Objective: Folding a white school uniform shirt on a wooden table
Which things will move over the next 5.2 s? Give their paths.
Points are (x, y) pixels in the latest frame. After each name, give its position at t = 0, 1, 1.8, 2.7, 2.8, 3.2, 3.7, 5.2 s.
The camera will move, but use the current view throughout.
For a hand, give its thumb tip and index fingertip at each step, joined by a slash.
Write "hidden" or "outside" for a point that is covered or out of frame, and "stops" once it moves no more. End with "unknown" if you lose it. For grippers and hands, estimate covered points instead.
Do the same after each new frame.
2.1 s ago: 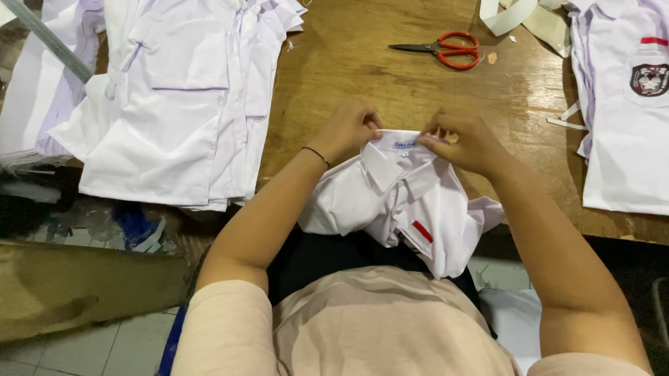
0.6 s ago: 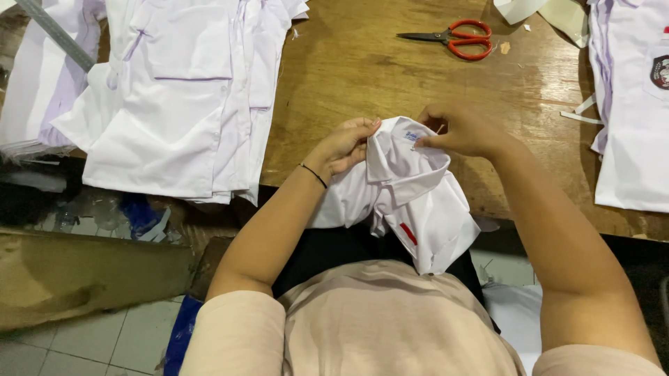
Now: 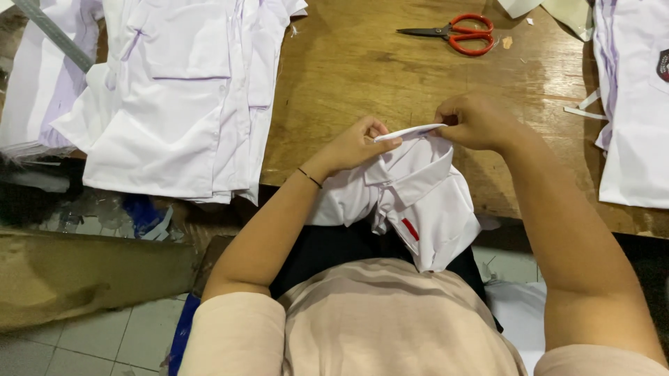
white school uniform shirt with badge: (397, 201) (397, 199) (396, 194) (402, 189) (404, 188) (411, 181) (404, 182) (401, 185)
left hand: (399, 143)/(388, 133) (387, 138)/(391, 123) (383, 107)/(385, 109) (398, 121)/(390, 112) (396, 109)/(387, 107) (394, 86)/(387, 98) (391, 88)/(389, 83) (378, 105)/(389, 91)
right hand: (436, 135)/(440, 131) (437, 129)/(440, 122) (449, 125)/(451, 125) (462, 93)/(480, 114) (461, 91)/(480, 110) (466, 99)/(467, 112) (456, 93)/(460, 115) (459, 97)/(463, 128)

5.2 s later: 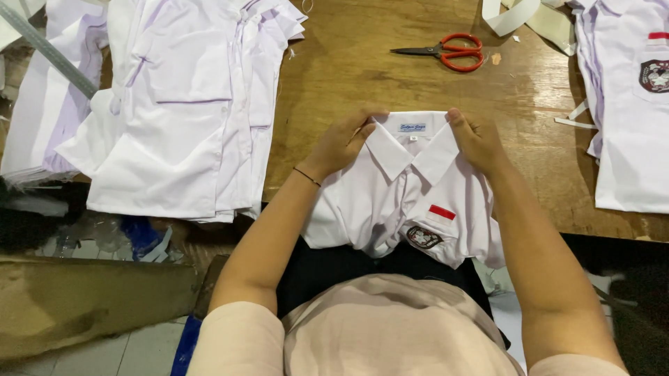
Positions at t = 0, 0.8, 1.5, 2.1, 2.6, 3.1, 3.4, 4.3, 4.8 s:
white school uniform shirt with badge: (402, 198) (388, 201) (394, 203) (396, 155) (401, 164) (399, 166) (402, 164) (424, 166) (425, 140)
left hand: (378, 123)/(388, 109) (364, 141)/(366, 121) (421, 136)/(413, 122) (389, 41)/(360, 44) (377, 71)/(369, 50) (398, 122)/(394, 121) (415, 90)/(408, 88) (408, 38)/(397, 41) (323, 18)/(317, 27)
right hand: (455, 112)/(460, 142) (429, 112)/(447, 142) (438, 116)/(439, 145) (543, 97)/(554, 109) (501, 72)/(511, 55) (478, 176)/(486, 164) (483, 206)/(500, 198) (513, 231)/(509, 221) (583, 86)/(575, 81)

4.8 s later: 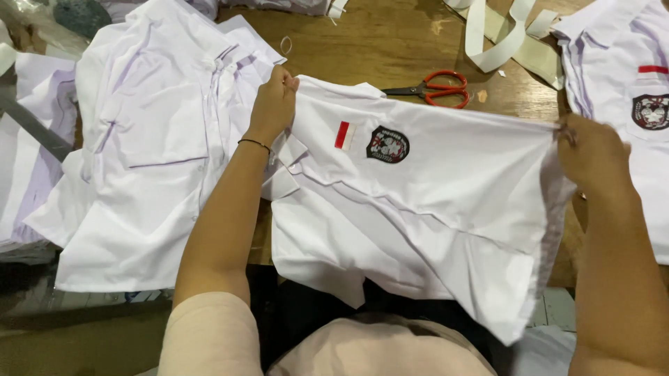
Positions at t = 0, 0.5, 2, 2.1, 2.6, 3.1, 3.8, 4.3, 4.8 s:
white school uniform shirt with badge: (408, 198) (393, 181) (404, 180) (404, 182) (431, 175) (421, 176) (425, 169) (421, 170) (420, 172)
left hand: (294, 79)/(288, 87) (302, 155)/(297, 136) (503, 177)/(519, 173) (503, 179)/(515, 175) (544, 145)/(546, 137) (532, 140)/(542, 137) (342, 131)/(331, 127) (322, 138)/(317, 129) (293, 140)/(279, 145)
right hand: (570, 140)/(562, 133) (484, 152)/(487, 145) (534, 248)/(537, 258) (536, 249)/(539, 256) (557, 210)/(562, 214) (543, 162)/(548, 168) (543, 142)/(550, 151) (542, 155)/(550, 163) (547, 141)/(554, 153)

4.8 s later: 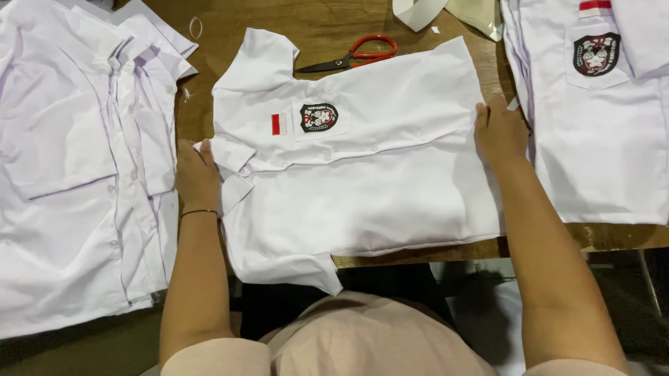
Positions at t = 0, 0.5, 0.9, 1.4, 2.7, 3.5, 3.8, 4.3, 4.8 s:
left hand: (206, 140)/(194, 147) (196, 162)/(190, 160) (195, 164)/(191, 166) (202, 189)/(204, 181) (196, 202)/(189, 173) (207, 214)/(191, 169) (195, 214)/(189, 168) (289, 171)/(295, 159) (374, 171)/(371, 142)
right hand: (480, 105)/(491, 116) (483, 112)/(494, 119) (481, 114)/(491, 123) (481, 113)/(489, 123) (480, 118)/(490, 126) (480, 118)/(491, 124) (479, 119)/(492, 127) (411, 154)/(409, 129) (439, 149)/(458, 123)

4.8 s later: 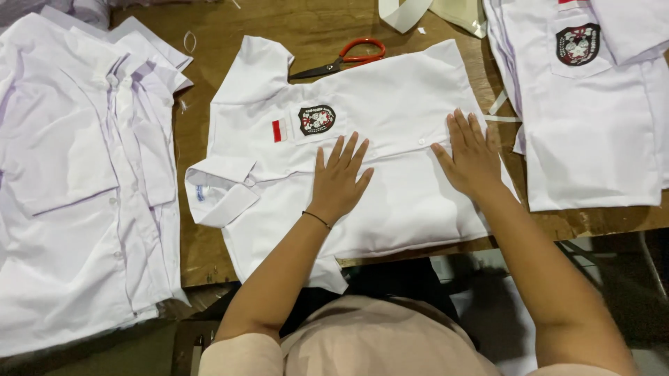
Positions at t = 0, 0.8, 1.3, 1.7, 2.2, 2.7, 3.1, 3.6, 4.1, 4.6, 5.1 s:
white school uniform shirt with badge: (345, 162) (341, 166) (342, 168) (348, 161) (344, 162) (344, 167) (346, 171) (347, 170) (352, 172) (349, 174) (347, 176)
left hand: (372, 170)/(366, 142) (394, 69)/(393, 58) (385, 80)/(386, 52) (347, 99)/(336, 73) (342, 116)/(324, 96) (344, 179)/(334, 152) (345, 181)/(336, 155) (345, 183)/(337, 157) (345, 183)/(337, 157) (345, 183)/(336, 158) (336, 199)/(345, 186)
right hand: (433, 145)/(450, 119) (446, 33)/(445, 34) (450, 44)/(450, 35) (413, 62)/(416, 41) (434, 100)/(435, 78) (469, 140)/(480, 119) (475, 125)/(474, 113) (468, 119)/(472, 118) (481, 111)/(484, 105) (430, 166)/(424, 144) (481, 193)/(479, 181)

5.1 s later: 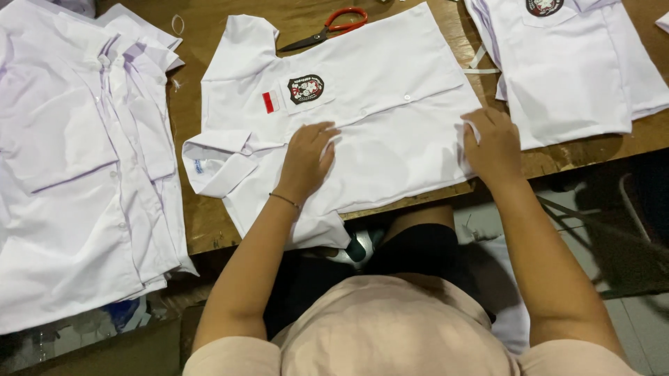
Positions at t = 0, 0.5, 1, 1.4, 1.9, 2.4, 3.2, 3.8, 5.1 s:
white school uniform shirt with badge: (340, 125) (338, 128) (345, 126) (343, 124) (345, 125) (342, 127) (337, 128) (329, 135) (322, 143)
left hand: (332, 146)/(339, 133) (346, 217)/(344, 202) (387, 206)/(391, 195) (355, 212)/(361, 207) (345, 217)/(353, 209) (344, 218)/(352, 210) (328, 223)/(334, 218) (322, 197)/(321, 196) (257, 250)/(263, 241)
right hand: (467, 129)/(464, 119) (498, 160)/(506, 156) (497, 157)/(505, 155) (505, 157)/(511, 157) (479, 171)/(482, 162) (454, 183)/(453, 183) (441, 188)/(446, 190) (358, 203)/(361, 203) (340, 218)/(340, 213)

